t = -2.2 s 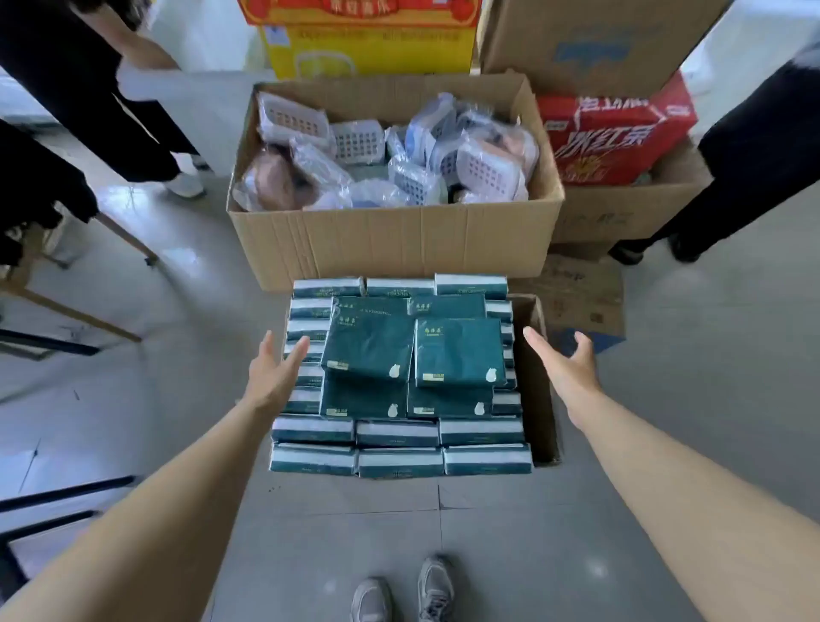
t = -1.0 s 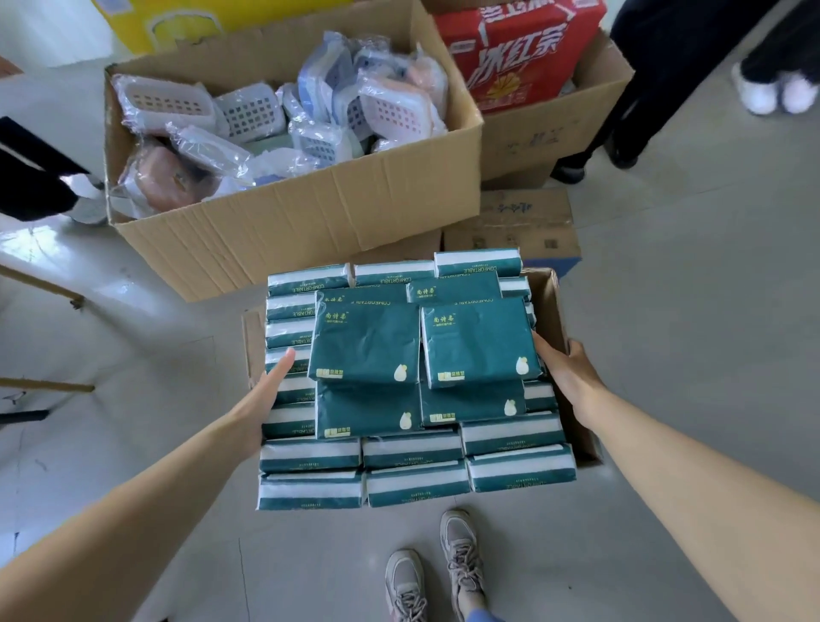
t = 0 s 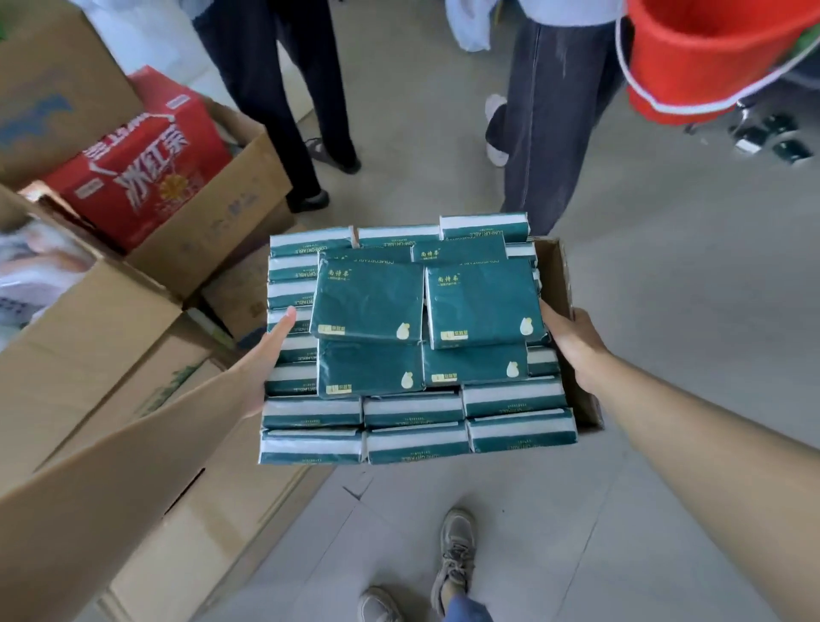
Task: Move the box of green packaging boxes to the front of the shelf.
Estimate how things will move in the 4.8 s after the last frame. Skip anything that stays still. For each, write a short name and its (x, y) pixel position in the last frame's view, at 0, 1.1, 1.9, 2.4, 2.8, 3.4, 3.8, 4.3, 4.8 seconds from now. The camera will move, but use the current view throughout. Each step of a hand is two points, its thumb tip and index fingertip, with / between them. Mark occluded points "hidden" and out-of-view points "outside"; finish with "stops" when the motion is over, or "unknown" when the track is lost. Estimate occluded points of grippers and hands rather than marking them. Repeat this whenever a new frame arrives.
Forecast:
cardboard box of green packs: (423, 349) (518, 298) (722, 210) outside outside outside outside outside outside
green tissue pack: (484, 303) (594, 284) (807, 207) outside outside outside outside outside outside
green tissue pack: (368, 300) (498, 237) (720, 145) outside outside outside outside outside outside
green tissue pack: (370, 368) (473, 290) (681, 195) (781, 101) outside outside outside outside outside
green tissue pack: (475, 365) (571, 319) (813, 211) outside outside outside outside outside outside
green tissue pack: (459, 251) (590, 234) (805, 161) outside outside outside outside outside outside
left hand: (297, 305)/(306, 336) (436, 209)/(412, 241) (644, 128)/(621, 168) (753, 33)/(684, 90) outside/(753, 14) outside outside outside outside
right hand: (533, 286)/(557, 304) (647, 280)/(642, 321) outside outside outside outside outside outside outside

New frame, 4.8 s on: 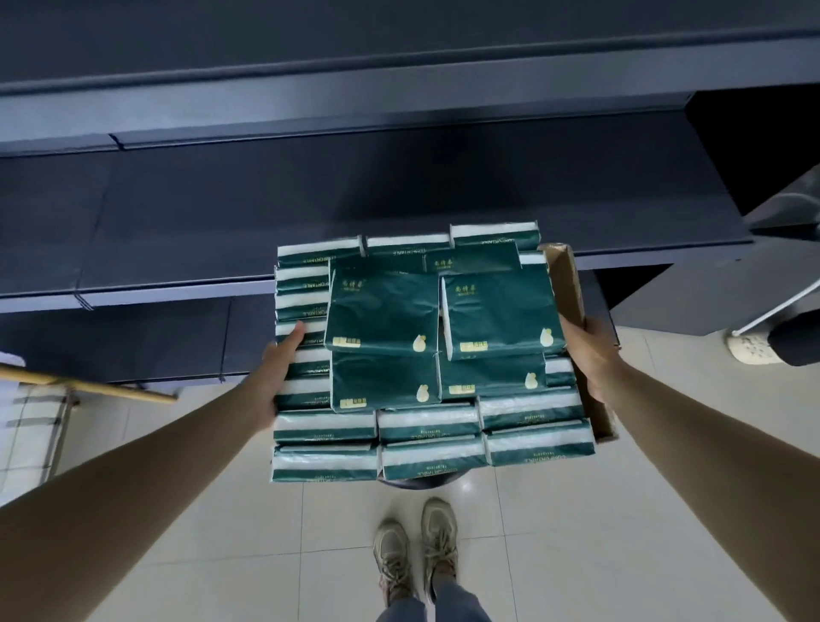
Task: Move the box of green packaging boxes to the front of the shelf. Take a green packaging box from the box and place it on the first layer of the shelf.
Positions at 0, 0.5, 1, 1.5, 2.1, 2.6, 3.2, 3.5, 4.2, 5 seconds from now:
cardboard box of green packs: (432, 360) (437, 368) (400, 384) stops
green tissue pack: (501, 313) (501, 322) (495, 326) (507, 264) hidden hidden outside outside stops
green tissue pack: (473, 259) (469, 280) stops
left hand: (306, 313)/(294, 332) (305, 323)/(266, 313) (327, 356)/(315, 301) (302, 293)/(264, 186) unknown
right hand: (552, 302)/(562, 312) (556, 285)/(565, 299) (512, 347)/(504, 285) (542, 252)/(538, 204) unknown

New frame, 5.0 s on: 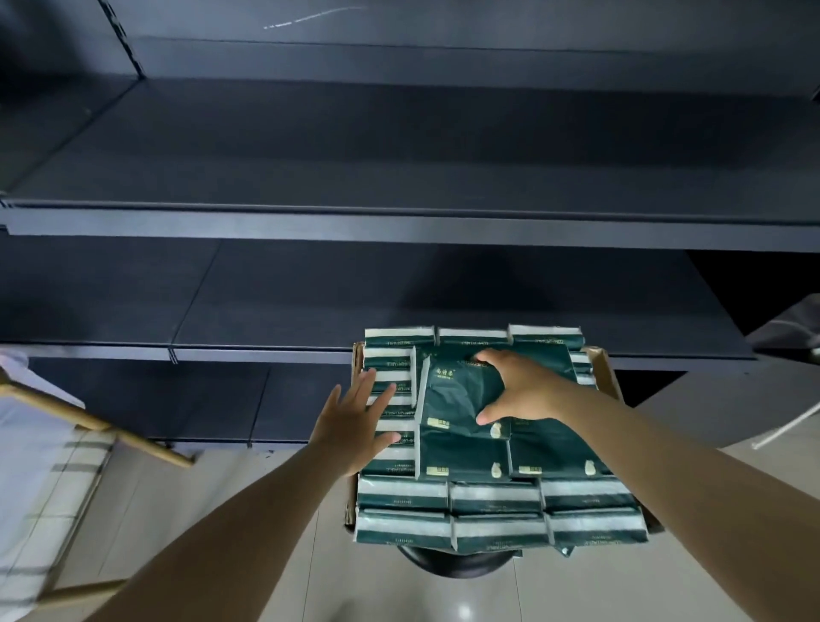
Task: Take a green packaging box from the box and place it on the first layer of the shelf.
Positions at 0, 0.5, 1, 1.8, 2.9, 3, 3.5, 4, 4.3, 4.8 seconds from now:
green tissue pack: (463, 396) (475, 323) outside outside outside stops
left hand: (397, 428)/(393, 376) (425, 345)/(407, 262) outside outside outside outside (398, 336)/(393, 260) (399, 451)/(396, 392) (399, 448)/(396, 389) (401, 449)/(390, 389)
right hand: (477, 422)/(471, 359) (500, 319)/(489, 273) outside outside outside outside (485, 307)/(480, 241) (463, 455)/(455, 400) (460, 460)/(450, 398) (467, 464)/(471, 421)

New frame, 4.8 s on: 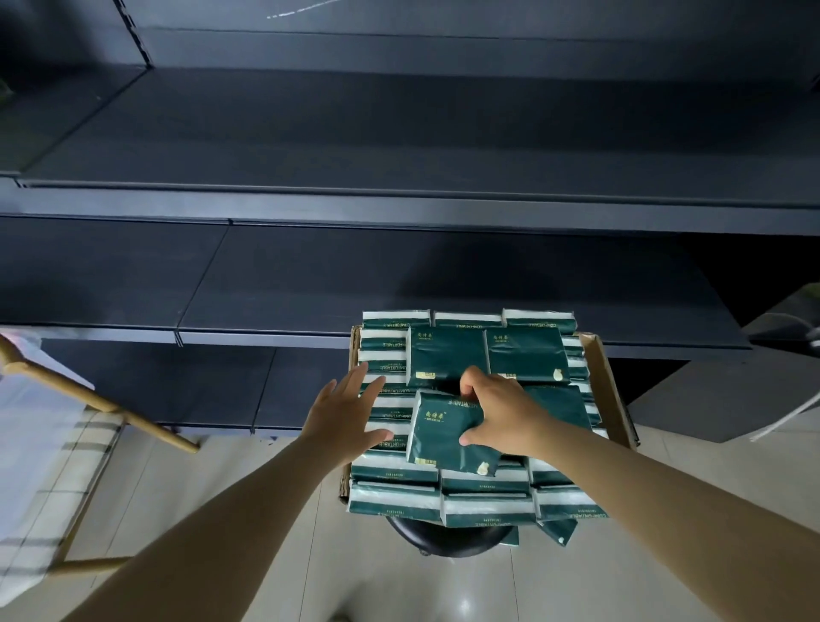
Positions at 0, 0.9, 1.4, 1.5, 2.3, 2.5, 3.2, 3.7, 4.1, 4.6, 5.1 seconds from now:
green tissue pack: (455, 433) outside outside outside outside stops
green tissue pack: (551, 413) (551, 413) (551, 413) (551, 413) (551, 413) (551, 413) (551, 413) (551, 413) (546, 424) (548, 438) (583, 362)
left hand: (394, 426)/(385, 369) outside outside outside outside outside outside (471, 386)/(462, 320) (463, 423)/(462, 346) (459, 423)/(463, 345) (519, 367)/(516, 269)
right hand: (456, 439)/(462, 398) outside outside outside outside outside outside (556, 380)/(547, 329) (543, 431)/(533, 378) (544, 444)/(536, 385) (593, 359)/(573, 316)

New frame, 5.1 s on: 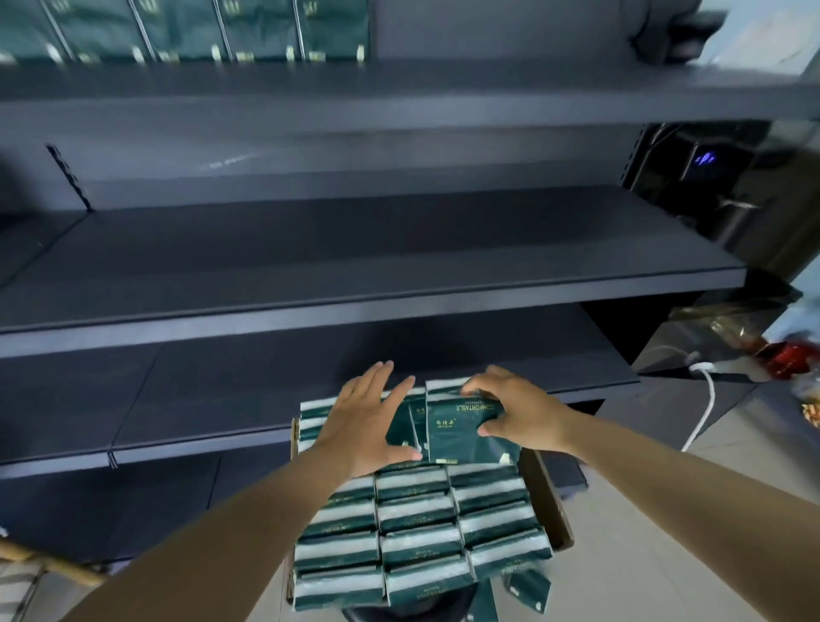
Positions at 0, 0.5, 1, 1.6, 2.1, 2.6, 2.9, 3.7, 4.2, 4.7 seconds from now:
green tissue pack: (471, 425) (534, 124) (465, 5) (405, 33) (400, 37) stops
left hand: (425, 436)/(412, 356) (454, 167)/(416, 58) (414, 43)/outside (387, 58)/outside (384, 60)/outside (382, 58)/outside (389, 56)/outside (410, 370)/(391, 314) (412, 433)/(388, 397) (411, 435)/(386, 397)
right hand: (476, 421)/(458, 388) (540, 135)/(515, 87) (471, 9)/outside (411, 33)/outside (409, 41)/outside (422, 42)/outside (446, 46)/(450, 1) (497, 322)/(493, 279) (458, 416)/(450, 379) (464, 441)/(457, 396)

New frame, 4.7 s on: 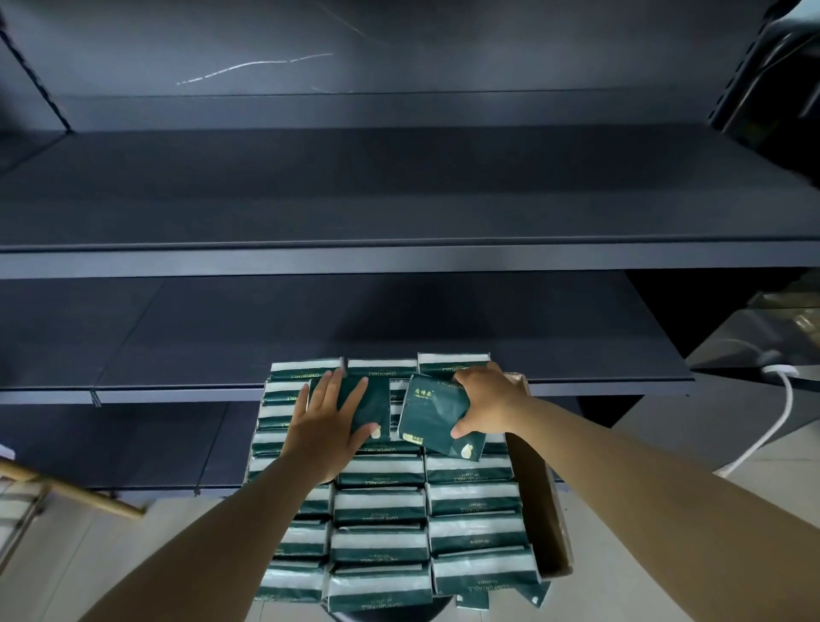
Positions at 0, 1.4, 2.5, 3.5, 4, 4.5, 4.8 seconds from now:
green tissue pack: (443, 415) outside outside outside hidden hidden hidden
left hand: (376, 416)/(362, 365) outside outside (369, 193)/(343, 92) (362, 497)/(332, 459) (400, 513)/(382, 470) (402, 515)/(384, 468)
right hand: (449, 428)/(451, 373) outside outside (592, 108)/(597, 20) (482, 435)/(471, 389) (475, 495)/(465, 478) (473, 492)/(462, 468)

